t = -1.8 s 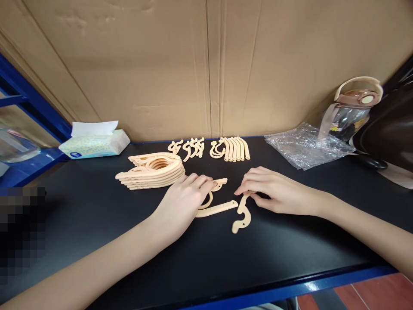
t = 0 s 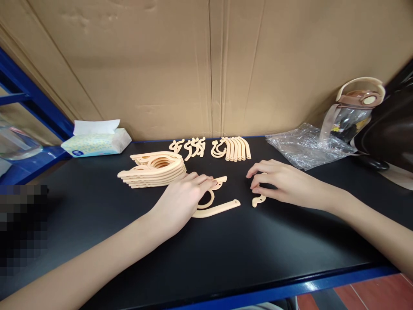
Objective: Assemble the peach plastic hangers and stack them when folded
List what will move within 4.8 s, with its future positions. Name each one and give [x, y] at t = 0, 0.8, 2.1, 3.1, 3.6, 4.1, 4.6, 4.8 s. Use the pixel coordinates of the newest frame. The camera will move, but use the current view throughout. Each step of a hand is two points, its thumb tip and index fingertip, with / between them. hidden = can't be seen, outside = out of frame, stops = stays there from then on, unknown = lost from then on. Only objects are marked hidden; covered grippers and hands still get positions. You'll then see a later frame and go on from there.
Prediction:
peach folding hanger body: [208, 201] [207, 201] [209, 200] [224, 201] stops
peach hooked hanger piece: [260, 197] [255, 182] [244, 185] [244, 181] [242, 191] [241, 187] [245, 189] [245, 189]
left hand: [196, 190]/[216, 186] [199, 189]/[213, 187] [199, 189]/[208, 193] [225, 208]/[222, 210] [227, 206]/[223, 208] [226, 205]/[223, 208] [227, 204]/[224, 205] [226, 204]/[226, 205]
right hand: [255, 190]/[254, 194] [251, 185]/[256, 191] [249, 189]/[242, 191] [250, 186]/[240, 187] [245, 192]/[251, 201] [244, 190]/[249, 198] [241, 197]/[251, 200] [241, 196]/[251, 200]

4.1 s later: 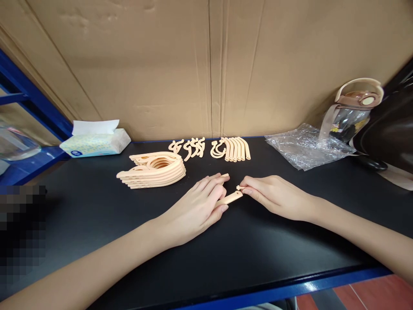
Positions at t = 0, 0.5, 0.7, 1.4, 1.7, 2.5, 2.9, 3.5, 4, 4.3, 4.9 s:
peach hooked hanger piece: [241, 188] [244, 190] [245, 190] [247, 190] [246, 190] [245, 192] [245, 192] [248, 195] [250, 197] stops
right hand: [243, 190]/[248, 199] [240, 197]/[251, 201] [240, 197]/[251, 200] [241, 197]/[249, 200] [240, 197]/[249, 200] [240, 196]/[252, 200] [241, 197]/[251, 198] [241, 197]/[251, 199] [241, 198]/[254, 203] stops

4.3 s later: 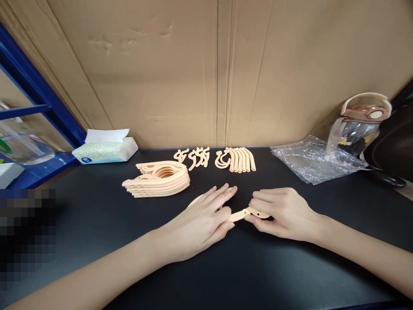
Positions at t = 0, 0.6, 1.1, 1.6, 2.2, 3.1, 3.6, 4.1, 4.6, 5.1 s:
peach folding hanger body: [235, 217] [235, 217] [234, 217] [228, 220] [227, 222] [226, 225] [227, 224] [227, 222] [228, 221] [224, 217]
peach hooked hanger piece: [257, 213] [257, 214] [257, 214] [265, 209] [242, 197] [240, 212] [238, 214] [236, 216] [233, 218] [238, 222]
left hand: [231, 225]/[225, 229] [231, 226]/[224, 229] [231, 225]/[225, 227] [218, 208]/[223, 208] [229, 213]/[222, 207] [241, 243]/[224, 204] [239, 241]/[226, 196] [239, 238]/[226, 211] [238, 233]/[221, 216] [236, 233]/[224, 207]
right hand: [249, 213]/[263, 219] [249, 214]/[263, 221] [248, 215]/[258, 219] [261, 211]/[262, 216] [259, 212]/[248, 218] [256, 244]/[257, 233] [261, 237]/[252, 231] [264, 234]/[251, 233] [266, 230]/[251, 233] [260, 225]/[243, 232]

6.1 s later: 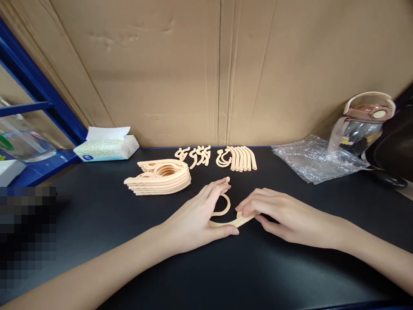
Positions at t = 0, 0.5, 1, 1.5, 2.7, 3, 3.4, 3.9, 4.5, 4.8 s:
peach folding hanger body: [227, 212] [229, 208] [235, 215] [244, 220] [242, 216] [241, 215] [239, 205] [238, 196] stops
peach hooked hanger piece: [239, 216] [238, 213] [243, 214] [253, 219] [239, 204] [239, 203] [236, 194] [235, 184] [237, 184] hidden
left hand: [237, 232]/[233, 189] [234, 225]/[237, 190] [217, 200]/[236, 196] [219, 209]/[237, 197] [238, 236]/[237, 191] [237, 238]/[234, 181] [234, 227]/[234, 180] [234, 219]/[232, 183] [232, 216]/[234, 184] [231, 219]/[237, 185]
right hand: [262, 217]/[243, 220] [259, 213]/[244, 216] [258, 198]/[252, 199] [254, 199]/[247, 196] [254, 243]/[231, 202] [253, 242]/[230, 198] [252, 198]/[247, 177] [254, 191]/[256, 199] [252, 193]/[254, 199] [251, 197]/[255, 202]

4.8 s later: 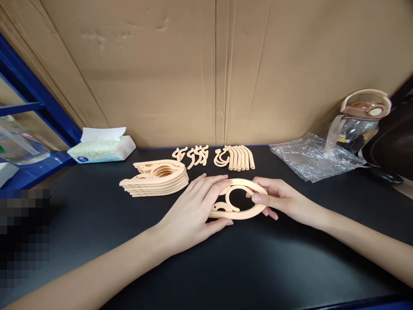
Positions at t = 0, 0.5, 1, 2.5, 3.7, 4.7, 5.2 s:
peach folding hanger body: [235, 199] [235, 208] [233, 205] [154, 168] stops
left hand: [230, 220]/[235, 185] [230, 227]/[244, 194] [228, 220]/[240, 189] [156, 177]/[165, 156] [155, 180]/[165, 156] [155, 183]/[166, 154] [156, 185]/[165, 155]
right hand: [249, 197]/[253, 202] [249, 215]/[252, 212] [261, 177]/[247, 197] [251, 190]/[245, 202] [251, 193]/[245, 203] stops

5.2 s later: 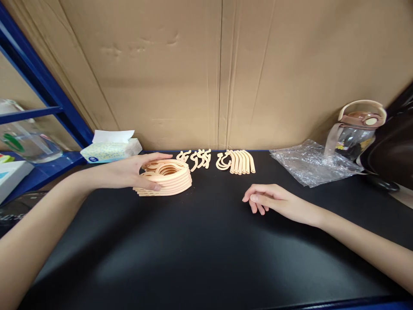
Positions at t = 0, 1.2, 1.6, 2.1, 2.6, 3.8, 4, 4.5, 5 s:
left hand: [164, 184]/[172, 157] [166, 182]/[172, 156] [167, 180]/[172, 155] [166, 182]/[172, 155] [200, 175]/[198, 146] [223, 219]/[229, 195] stops
right hand: [250, 196]/[244, 205] [249, 198]/[245, 205] [250, 198]/[245, 205] [249, 198]/[245, 205] [249, 197]/[245, 204] [252, 187]/[244, 173] [250, 190]/[244, 174] [250, 188]/[245, 173] [252, 182]/[251, 170]

